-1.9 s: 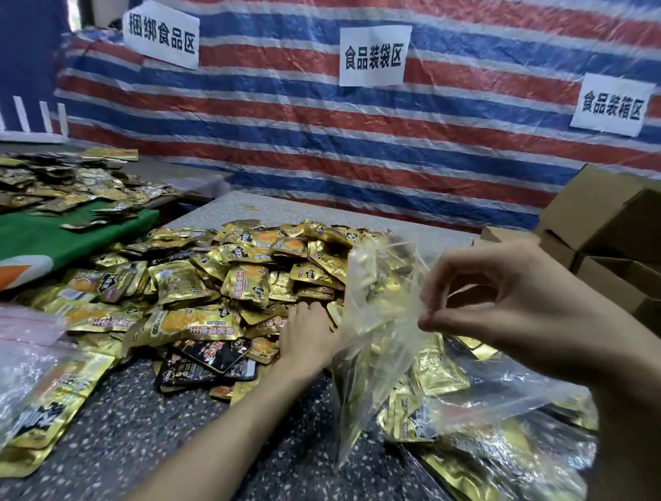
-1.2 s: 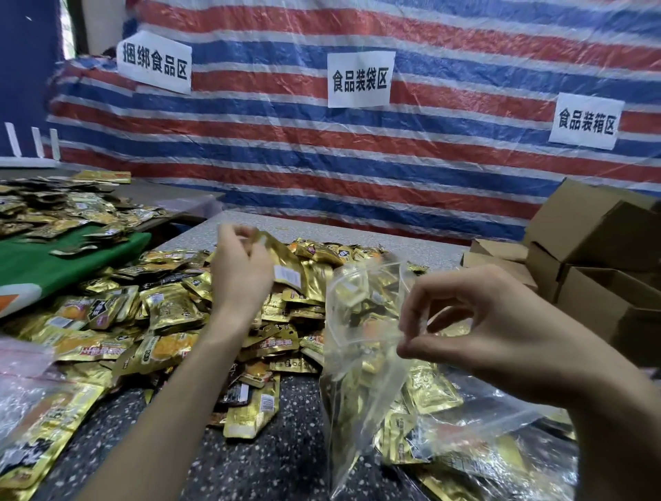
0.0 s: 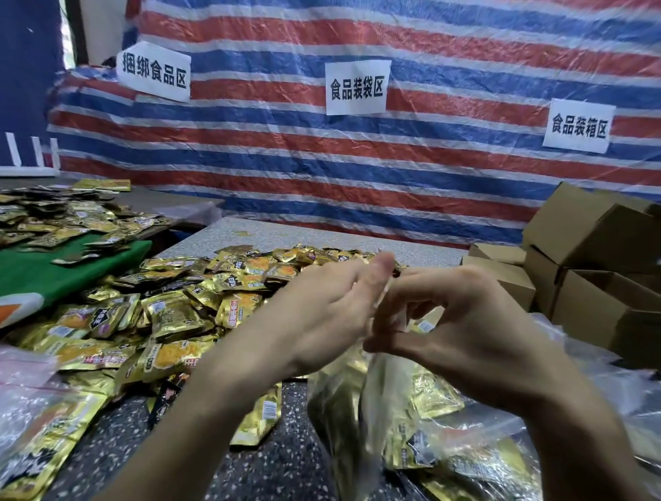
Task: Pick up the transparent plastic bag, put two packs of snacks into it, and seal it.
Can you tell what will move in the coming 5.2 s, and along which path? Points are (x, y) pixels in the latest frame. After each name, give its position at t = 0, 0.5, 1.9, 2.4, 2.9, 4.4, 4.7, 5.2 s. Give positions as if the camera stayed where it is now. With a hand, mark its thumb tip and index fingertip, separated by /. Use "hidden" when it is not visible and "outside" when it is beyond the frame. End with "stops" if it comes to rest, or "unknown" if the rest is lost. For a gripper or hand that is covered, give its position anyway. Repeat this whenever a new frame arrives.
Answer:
transparent zip bag: (359, 413) (348, 392) (349, 394) (360, 412) (328, 420) (350, 398) (341, 391) (344, 400)
gold snack pack bundle: (339, 429) (324, 434) (322, 440) (325, 447) (317, 456) (304, 450) (289, 435) (293, 439)
gold snack pack bundle with barcode: (349, 398) (345, 418) (342, 427) (351, 443) (343, 451) (336, 438) (317, 428) (321, 433)
left hand: (395, 255)/(385, 302) (337, 333)/(324, 337) (282, 315)/(278, 306) (311, 330)/(307, 324) (313, 339)/(314, 331) (282, 312)/(281, 320) (271, 298)/(265, 310) (327, 313)/(323, 325)
right hand: (361, 351)/(376, 341) (371, 375)/(393, 352) (444, 339)/(450, 310) (351, 338)/(352, 284) (308, 334)/(320, 333) (416, 339)/(413, 345) (431, 341)/(431, 346) (358, 419)/(347, 348)

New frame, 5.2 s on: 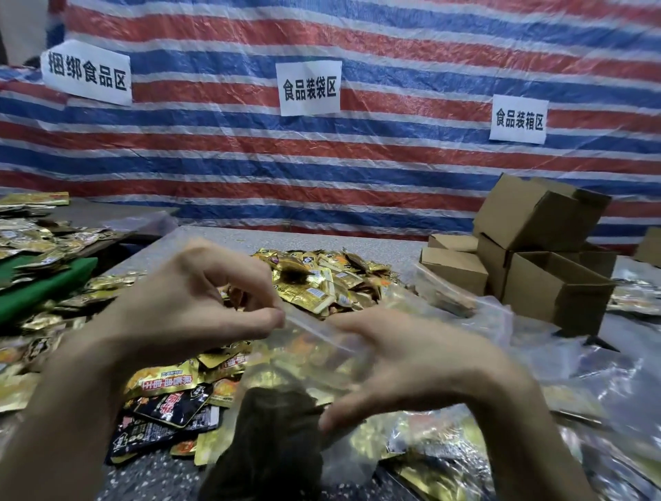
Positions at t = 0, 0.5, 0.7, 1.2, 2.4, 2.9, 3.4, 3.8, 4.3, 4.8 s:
transparent zip bag: (299, 403) (361, 404) (379, 380) (465, 249) (452, 297) stops
gold snack pack bundle: (258, 449) (319, 437) (347, 419) hidden hidden hidden hidden hidden hidden hidden
gold snack pack bundle with barcode: (287, 439) (356, 430) (387, 397) hidden hidden hidden hidden hidden hidden hidden
transparent zip bag: hidden hidden hidden hidden hidden hidden outside outside outside (246, 384)
left hand: (284, 317)/(282, 329) (338, 314)/(331, 322) (349, 293)/(351, 284) (409, 338)/(404, 303) (233, 371)/(241, 375) outside outside outside outside (243, 339)/(263, 334)
right hand: (325, 418)/(311, 349) (365, 360)/(343, 362) (403, 316)/(374, 323) (481, 238)/(479, 240) (290, 355)/(285, 356) (278, 383)/(267, 382) (282, 396)/(270, 392) (288, 398)/(273, 393) (290, 377)/(280, 377) (312, 327)/(294, 288)

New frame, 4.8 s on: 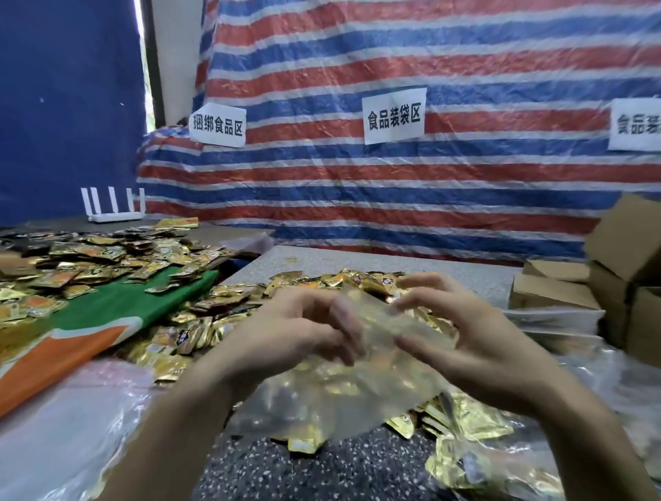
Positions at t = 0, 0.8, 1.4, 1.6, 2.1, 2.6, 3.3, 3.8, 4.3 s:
transparent zip bag: (341, 377) (376, 383) (368, 349) (358, 362) (366, 374) (360, 379) (380, 371) (370, 379) (355, 372)
gold and orange snack pack bundle: hidden hidden hidden hidden (291, 334) (291, 334) (272, 272) (321, 285) (360, 352)
left hand: (334, 346)/(351, 343) (410, 314)/(404, 345) (348, 294)/(350, 312) (341, 288)/(345, 306) (306, 293)/(299, 308) (302, 338)/(271, 338) (258, 263)/(258, 246) (291, 256)/(289, 239) (372, 298)/(369, 281)
right hand: (392, 342)/(377, 307) (393, 343)/(402, 354) (426, 344)/(408, 343) (432, 363)/(395, 385) (403, 344)/(389, 356) (381, 366)/(380, 383) (397, 362)/(391, 369) (382, 364)/(380, 373) (361, 339)/(352, 337)

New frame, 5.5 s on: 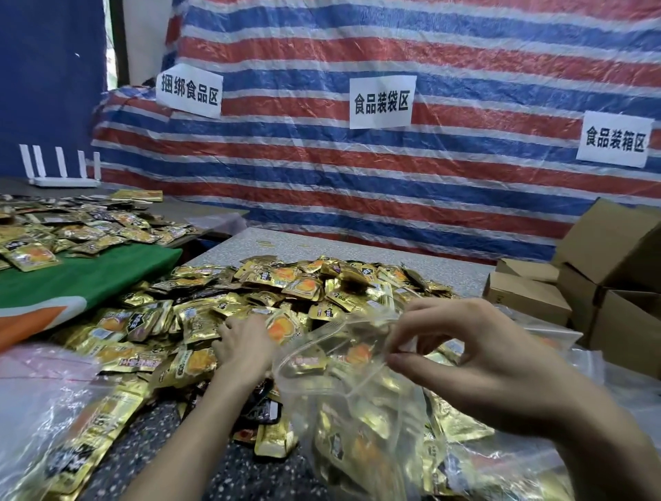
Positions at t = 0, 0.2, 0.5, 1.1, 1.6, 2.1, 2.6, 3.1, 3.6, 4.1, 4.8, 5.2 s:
transparent zip bag: (356, 403) (363, 403) (373, 402) (369, 406) (396, 411) (398, 410) (393, 407) (382, 402) (387, 408) (382, 419) (365, 412) (377, 409)
gold and orange snack pack bundle: (356, 444) (359, 444) (364, 443) (351, 427) (372, 445) (369, 455) (351, 451) (342, 456) (343, 468) (348, 469) (332, 466) (333, 462)
gold and orange snack pack bundle: (274, 327) (276, 312) (274, 245) (372, 379) (380, 415) (378, 414) (372, 413) (366, 422) (374, 424) (388, 430) (377, 433) (381, 430)
left hand: (283, 346)/(260, 331) (275, 334)/(264, 306) (271, 253)/(251, 245) (401, 311)/(362, 355) (375, 346)/(367, 346) (342, 339)/(332, 337) (317, 323)/(320, 316) (292, 318)/(299, 314) (334, 325)/(335, 331) (359, 340)/(360, 344) (340, 329)/(324, 333) (328, 320)/(311, 329)
right hand: (384, 356)/(385, 371) (388, 356)/(390, 371) (390, 361)/(389, 370) (367, 341)/(370, 347) (402, 368)/(428, 365) (429, 381)/(429, 356) (443, 350)/(441, 349) (456, 350)/(452, 333) (437, 351)/(418, 297) (369, 348)/(361, 341) (371, 346)/(377, 352) (407, 353)/(410, 358)

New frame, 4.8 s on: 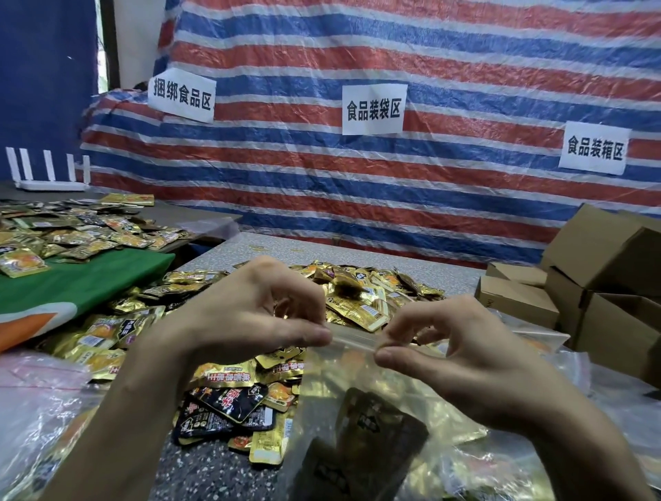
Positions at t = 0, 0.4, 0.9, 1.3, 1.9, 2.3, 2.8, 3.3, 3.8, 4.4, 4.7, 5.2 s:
transparent zip bag: (367, 418) (363, 415) (356, 405) (359, 408) (383, 379) (400, 274) (443, 290) (490, 308) (541, 327) stops
gold and orange snack pack bundle: (330, 473) (330, 470) (329, 455) (333, 456) (366, 412) (381, 297) hidden hidden hidden hidden hidden hidden
gold and orange snack pack bundle: (377, 439) (374, 436) (371, 431) (376, 434) (400, 417) (418, 294) hidden hidden hidden hidden hidden hidden
transparent zip bag with red line: hidden hidden hidden hidden hidden hidden hidden hidden outside (98, 436) (321, 415) (433, 375)
left hand: (337, 334)/(321, 339) (325, 326)/(308, 335) (306, 320)/(295, 329) (300, 319)/(287, 325) (356, 329)/(337, 320) (425, 204)/(417, 215) unknown
right hand: (368, 351)/(374, 358) (404, 358)/(406, 363) (448, 361)/(444, 362) (456, 368)/(469, 376) (473, 365)/(476, 364) (480, 396)/(476, 393) (520, 364)/(514, 378) (476, 322)/(470, 328) (392, 367)/(376, 360) (426, 314)/(399, 360) (442, 271)/(413, 380) (427, 300)/(445, 363)

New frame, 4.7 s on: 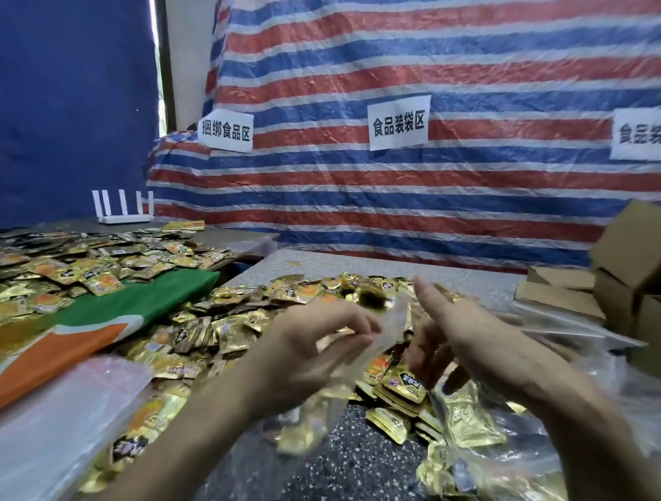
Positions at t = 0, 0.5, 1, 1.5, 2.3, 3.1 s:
transparent zip bag with red line: (320, 398) (419, 367) (404, 362) (333, 391) (375, 365) (372, 381)
gold snack packs with rubber band: hidden hidden hidden hidden (277, 337) (332, 249)
left hand: (361, 342)/(366, 342) (412, 277)/(415, 349) (400, 331)/(404, 350) (365, 304)/(361, 326) (278, 336)/(292, 313) (311, 233)/(310, 232)
right hand: (413, 275)/(402, 372) (411, 302)/(434, 358) (401, 329)/(414, 386) (367, 350)/(363, 350) (402, 338)/(400, 353) (407, 353)/(393, 358)

